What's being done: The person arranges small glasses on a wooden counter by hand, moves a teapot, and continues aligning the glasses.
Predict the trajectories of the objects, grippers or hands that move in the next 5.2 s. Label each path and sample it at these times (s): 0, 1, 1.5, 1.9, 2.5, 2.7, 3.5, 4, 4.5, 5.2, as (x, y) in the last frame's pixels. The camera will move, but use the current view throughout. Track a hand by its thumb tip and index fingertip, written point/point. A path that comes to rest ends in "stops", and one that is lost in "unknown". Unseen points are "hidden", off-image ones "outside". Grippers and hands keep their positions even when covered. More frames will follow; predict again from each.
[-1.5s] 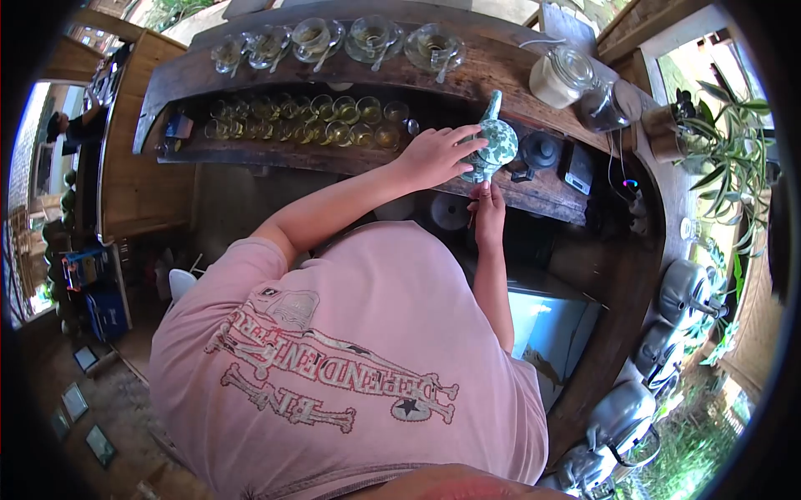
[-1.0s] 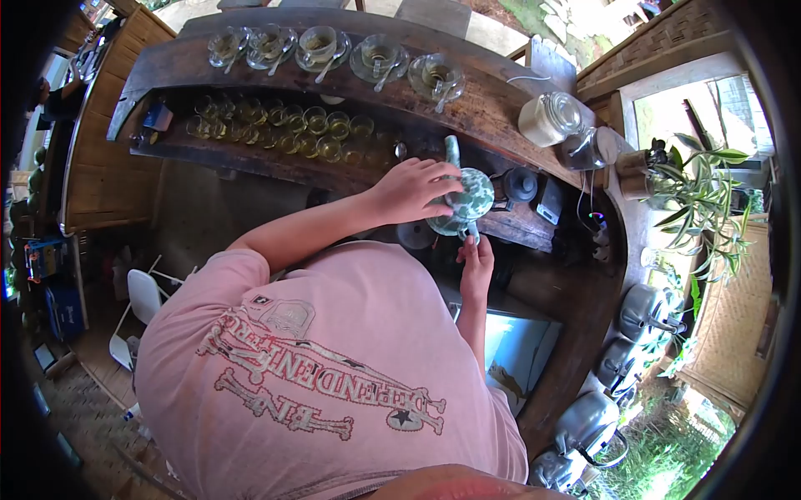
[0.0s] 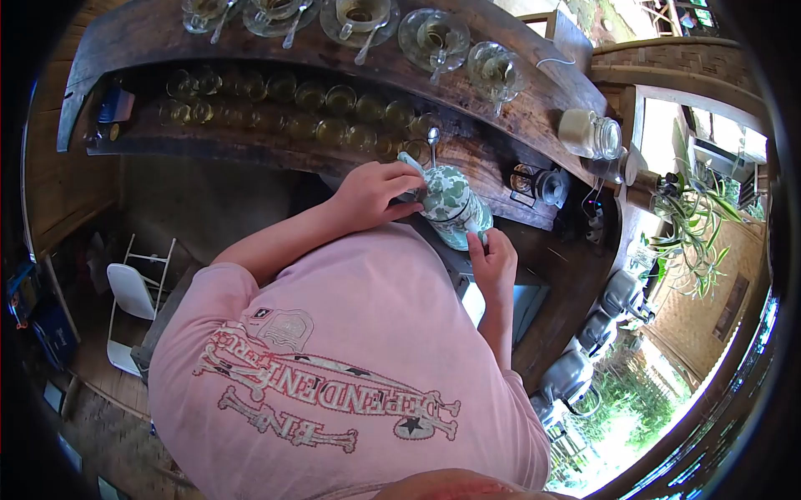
green and white patterned teapot: (453, 206) (451, 200) (452, 201) (458, 210) (509, 189) (512, 182) stops
metal spoon: (433, 141) (433, 141) (433, 141) (433, 141) (433, 141) (433, 141) (433, 141) (433, 143) (464, 161) hidden
left hand: (417, 205)/(421, 184) (409, 199)/(411, 181) (414, 201)/(418, 180) (438, 218)/(457, 197) (505, 221)/(527, 190) (508, 213)/(531, 184) (396, 167)/(405, 136) (377, 158)/(390, 125) (379, 158)/(394, 129) (382, 153)/(390, 131)
right hand: (468, 231)/(482, 246) (463, 223)/(481, 240) (468, 225)/(483, 240) (481, 235)/(483, 252) (508, 220)/(500, 229) (508, 213)/(499, 219) (439, 171)/(446, 165) (431, 161)/(440, 155) (459, 179)/(465, 179) (400, 146)/(402, 144)

